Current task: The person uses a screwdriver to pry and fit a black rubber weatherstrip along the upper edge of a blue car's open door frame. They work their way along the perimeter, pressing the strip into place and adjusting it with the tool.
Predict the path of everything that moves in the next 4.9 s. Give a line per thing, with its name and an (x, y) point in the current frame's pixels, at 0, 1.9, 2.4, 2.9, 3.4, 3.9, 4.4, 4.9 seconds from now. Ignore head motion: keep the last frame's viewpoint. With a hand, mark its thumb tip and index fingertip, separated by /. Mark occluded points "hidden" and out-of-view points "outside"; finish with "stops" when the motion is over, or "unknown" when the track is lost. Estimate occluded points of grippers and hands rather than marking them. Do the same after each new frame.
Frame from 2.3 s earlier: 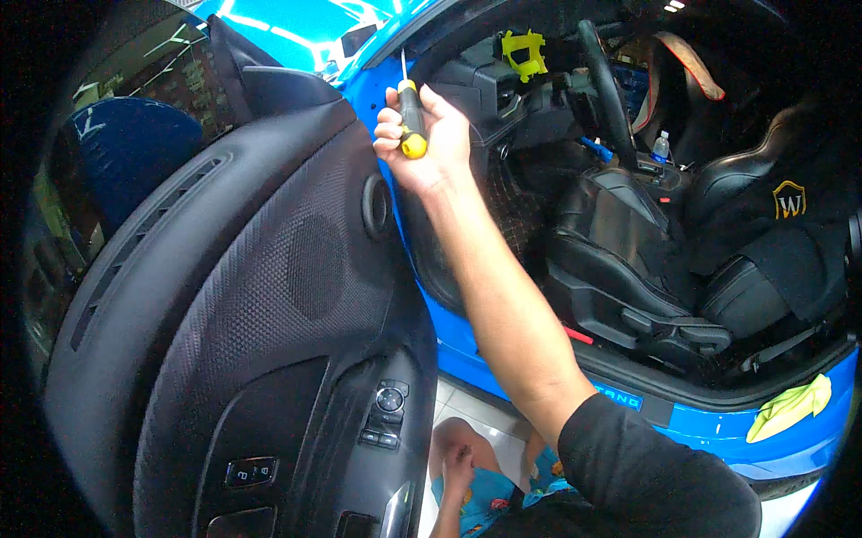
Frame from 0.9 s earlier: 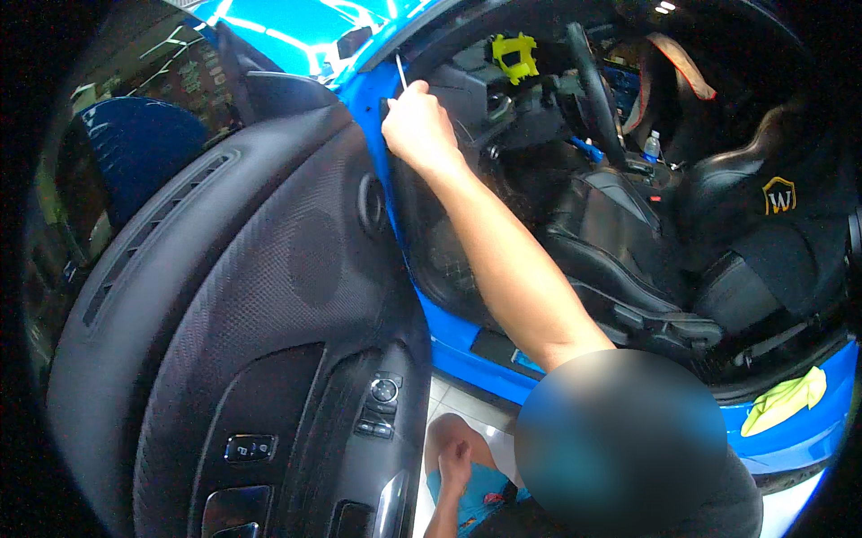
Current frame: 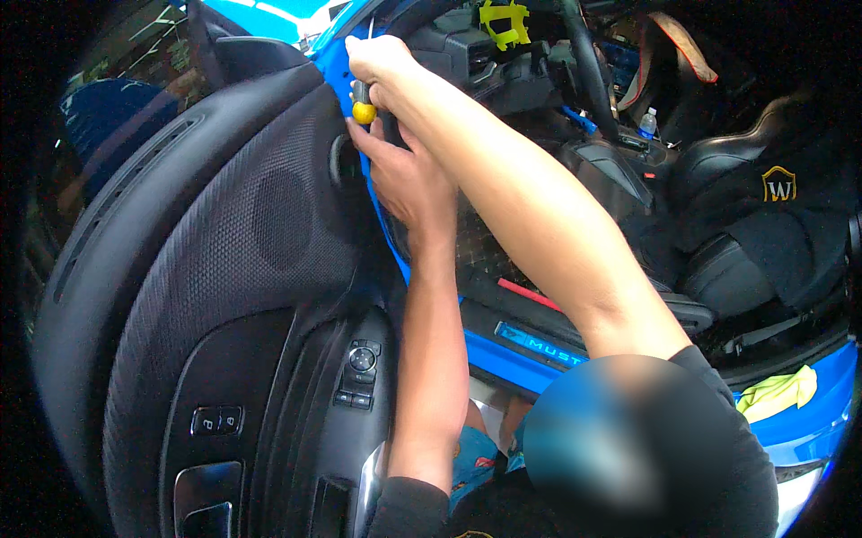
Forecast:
left hand: (412, 111)/(359, 117) (360, 93)/(374, 108) (362, 94)/(401, 100) (335, 105)/(397, 120) (374, 83)/(379, 104) (361, 105)/(389, 101) (354, 112)/(390, 108) (358, 93)/(383, 103)
right hand: (346, 39)/(350, 68) (351, 58)/(353, 73) (361, 56)/(366, 71) (362, 44)/(354, 63) (376, 41)/(357, 54) (369, 39)/(356, 53) (359, 33)/(352, 52) (352, 34)/(355, 48)

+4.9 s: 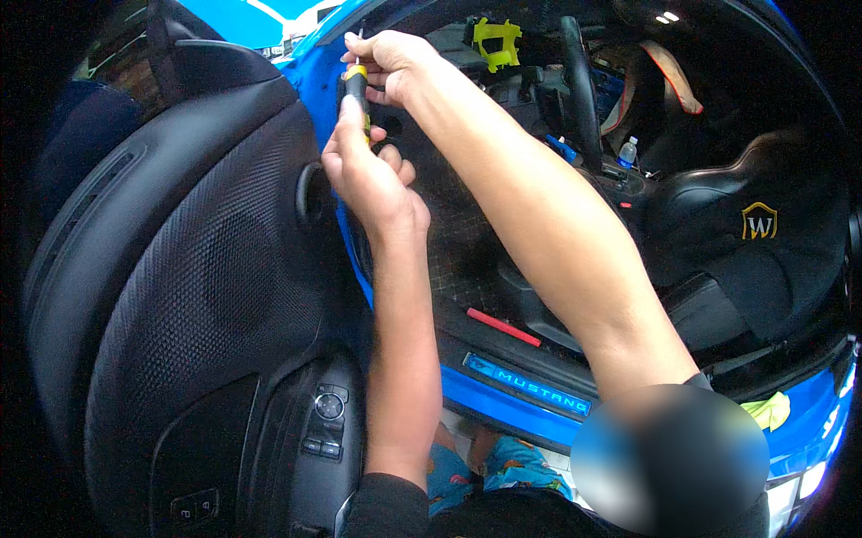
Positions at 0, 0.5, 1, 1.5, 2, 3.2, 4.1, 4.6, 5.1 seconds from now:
yellow and black screwdriver: (356, 87) (355, 92) (385, 88) (548, 219) (656, 398) (624, 418) (518, 468) (568, 489) (584, 518)
left hand: (339, 108)/(365, 121) (333, 126)/(375, 133) (339, 109)/(383, 101) (405, 191)/(430, 199) (427, 323)/(429, 334) (387, 478)/(387, 484) (454, 410)/(455, 423) (582, 477)/(587, 467) (523, 462)/(523, 457)
right hand: (341, 37)/(341, 54) (351, 36)/(337, 54) (360, 21)/(372, 43) (514, 133)/(529, 167) (662, 346)/(657, 366) (627, 375)/(626, 388) (534, 419)/(508, 430) (593, 459)/(582, 460) (590, 496)/(586, 497)

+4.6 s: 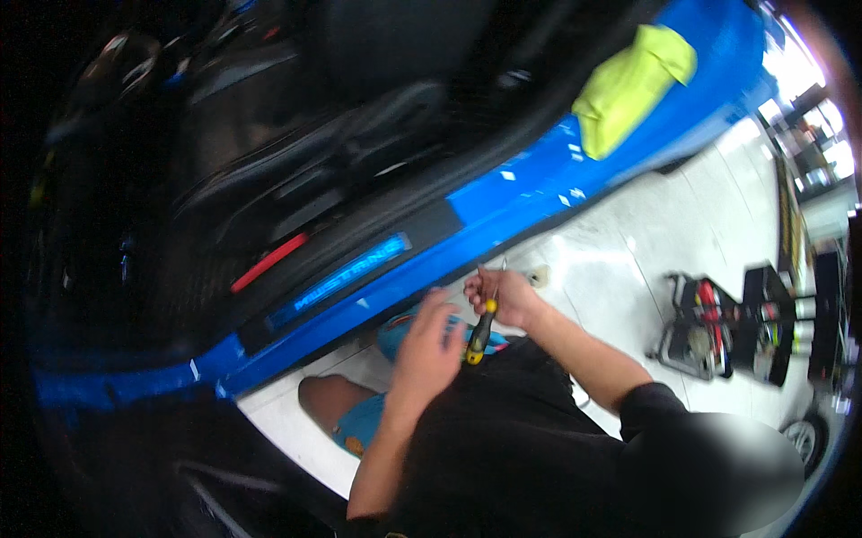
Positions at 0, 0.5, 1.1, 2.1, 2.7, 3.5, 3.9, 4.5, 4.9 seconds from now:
yellow and black screwdriver: (485, 320) (556, 301) (558, 309) (384, 215) hidden (53, 218) (45, 223) (60, 227) (74, 208)
left hand: (459, 326)/(455, 309) (403, 347)/(402, 341) (406, 348)/(407, 345) unknown
right hand: (481, 269)/(468, 281) (541, 277)/(538, 281) (550, 285)/(555, 285) (316, 218)/(320, 229) unknown

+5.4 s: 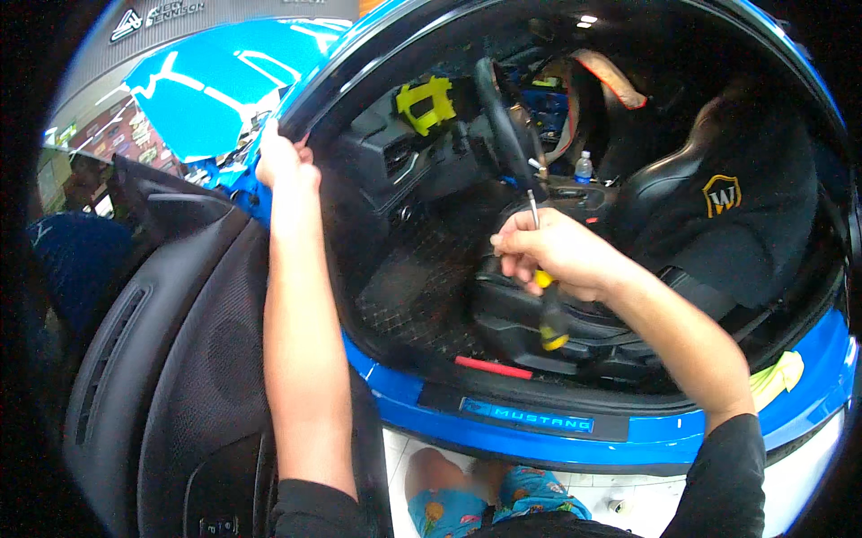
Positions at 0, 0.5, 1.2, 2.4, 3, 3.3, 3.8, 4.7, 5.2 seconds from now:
yellow and black screwdriver: (547, 289) (502, 496) (541, 69) (514, 56) (525, 37) (517, 40) (517, 41) (516, 53) (529, 59)
left hand: (270, 116)/(283, 124) (268, 117)/(278, 122) outside outside outside stops
right hand: (494, 249)/(501, 265) (493, 503)/(489, 505) (534, 54)/(516, 65) (520, 38)/(487, 48) (506, 18)/(495, 37) (499, 32)/(495, 39) (506, 14)/(503, 17) (482, 41)/(510, 44) (503, 28)/(502, 35)

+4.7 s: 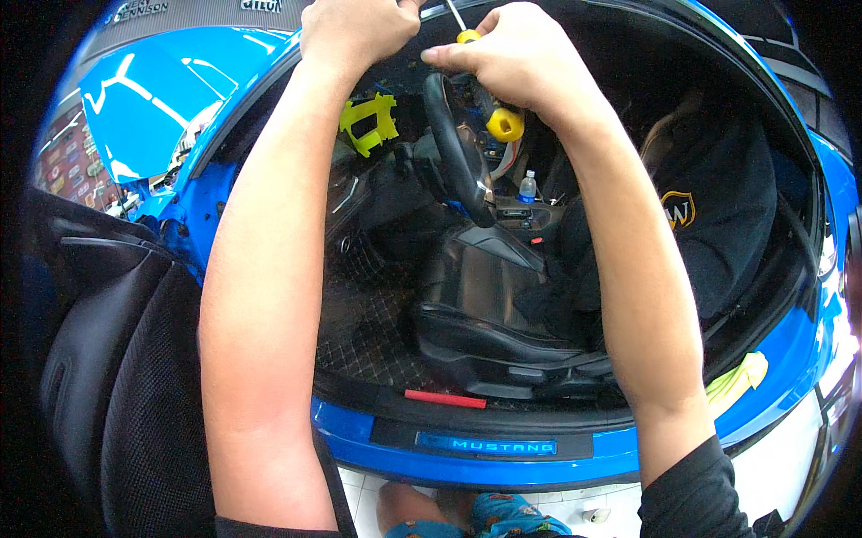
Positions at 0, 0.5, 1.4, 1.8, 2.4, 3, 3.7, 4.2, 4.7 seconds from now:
yellow and black screwdriver: (482, 67) (494, 74) (501, 67) (515, 44) (513, 14) (531, 61) (481, 53) (483, 52) (491, 50)
left hand: outside outside outside outside outside outside (511, 54)/(490, 79) (473, 63)/(526, 71) (458, 32)/(506, 65)
right hand: (445, 51)/(475, 57) (469, 38)/(465, 47) (464, 4)/(452, 14) outside/(451, 2) outside outside outside (546, 67)/(497, 112) (526, 58)/(486, 117)

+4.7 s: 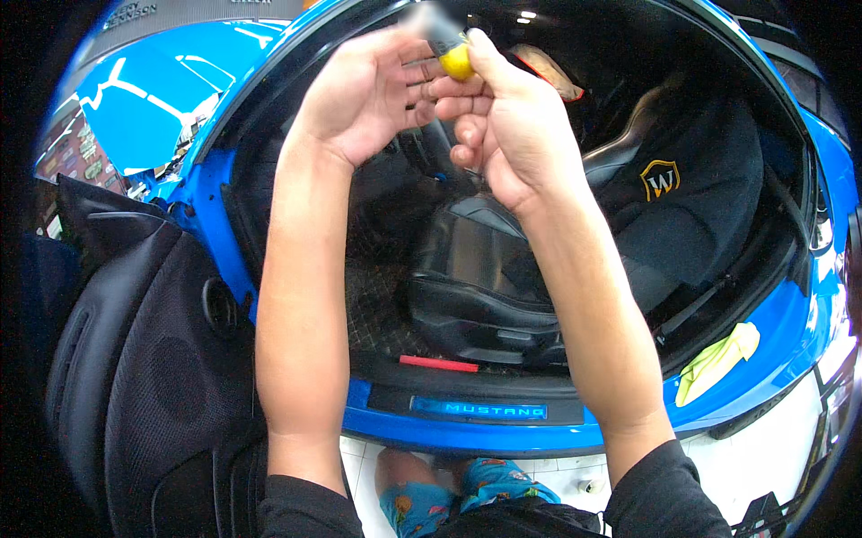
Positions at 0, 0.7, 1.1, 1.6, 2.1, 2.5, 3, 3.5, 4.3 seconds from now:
yellow and black screwdriver: (442, 35) (449, 33) (461, 29) (451, 32) (462, 26) (476, 26) (472, 27) (462, 23) (458, 28)
left hand: (413, 23)/(460, 46) (427, 20)/(474, 18) (435, 9)/(459, 21) outside/(461, 6) outside/(460, 3) (442, 8)/(461, 3) (441, 4)/(462, 0) outside/(473, 7) (434, 3)/(466, 6)
right hand: (470, 39)/(441, 91) (507, 27)/(448, 42) (442, 57)/(483, 37) (460, 46)/outside (471, 39)/(507, 19) (507, 23)/(484, 28) (522, 6)/(477, 16) (492, 5)/outside (454, 8)/outside

